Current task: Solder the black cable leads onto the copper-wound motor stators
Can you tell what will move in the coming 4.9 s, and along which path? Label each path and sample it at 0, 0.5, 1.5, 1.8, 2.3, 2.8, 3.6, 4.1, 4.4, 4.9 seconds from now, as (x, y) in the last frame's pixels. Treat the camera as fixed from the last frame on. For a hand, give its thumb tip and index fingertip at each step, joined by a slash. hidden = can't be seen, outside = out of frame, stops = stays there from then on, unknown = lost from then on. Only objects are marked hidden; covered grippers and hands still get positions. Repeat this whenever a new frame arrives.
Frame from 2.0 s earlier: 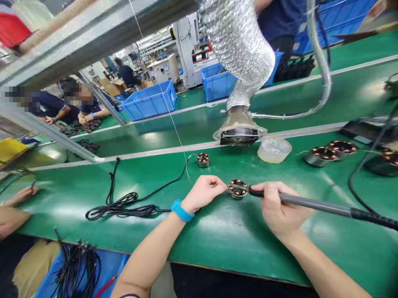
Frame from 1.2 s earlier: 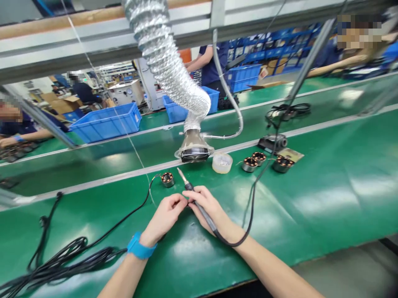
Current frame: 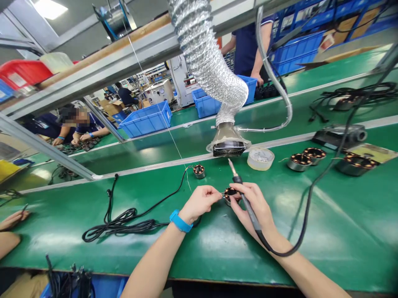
soldering iron with grey handle: (246, 203) (248, 200) (279, 220) (284, 219) (284, 219) (264, 210) (238, 198) (238, 200) (238, 201) (242, 200)
copper-wound motor stator: (231, 196) (232, 196) (232, 197) (232, 197) (232, 197) (232, 197) (231, 195) (232, 195) (222, 190) (208, 182)
left hand: (225, 194)/(220, 199) (224, 194)/(221, 200) (225, 194)/(221, 199) (225, 194)/(221, 199) (225, 194)/(221, 199) (224, 193)/(220, 198) (219, 193)/(214, 196) (227, 197)/(225, 198) (228, 197)/(225, 204) (200, 172)/(201, 179)
right hand: (234, 195)/(231, 185) (234, 194)/(233, 182) (262, 202)/(247, 209) (267, 199)/(249, 206) (267, 199)/(250, 205) (250, 194)/(238, 195) (232, 198)/(224, 186) (231, 197)/(223, 186) (231, 198)/(222, 190) (231, 195)/(227, 184)

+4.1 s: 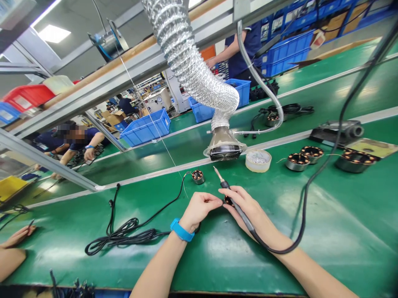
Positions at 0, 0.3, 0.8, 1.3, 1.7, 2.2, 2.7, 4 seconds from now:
soldering iron with grey handle: (235, 204) (235, 206) (238, 205) (244, 214) hidden outside outside hidden
copper-wound motor stator: (228, 200) (219, 195) (206, 188) (207, 188) (205, 187) (208, 187) (207, 187) (185, 152)
copper-wound motor stator: (198, 176) (198, 176) (198, 176) (198, 176) (198, 176) (200, 177) (199, 178) (179, 150)
coiled black power cable: (142, 238) (142, 238) (140, 239) (139, 249) hidden hidden hidden (137, 217)
left hand: (224, 202)/(223, 204) (225, 202)/(224, 210) (197, 178)/(199, 185) (200, 182)/(203, 180) (209, 192)/(206, 191) (211, 190)/(207, 190) (212, 187)/(210, 186) (169, 171)/(162, 173)
right hand: (229, 203)/(220, 191) (228, 203)/(219, 195) (228, 200)/(222, 189) (238, 206)/(230, 201) outside outside (397, 119)/(383, 125) (214, 201)/(210, 201)

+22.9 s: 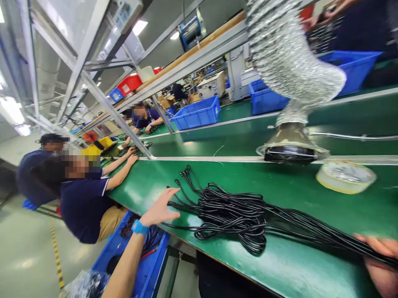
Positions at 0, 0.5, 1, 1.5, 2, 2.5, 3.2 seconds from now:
bundle of black power cables: hidden (237, 220) (234, 219) (183, 190) (171, 186) stops
left hand: (178, 216)/(182, 192) (187, 206)/(206, 186) (189, 198)/(195, 200) (157, 180)/(160, 180) (153, 182)/(156, 181) stops

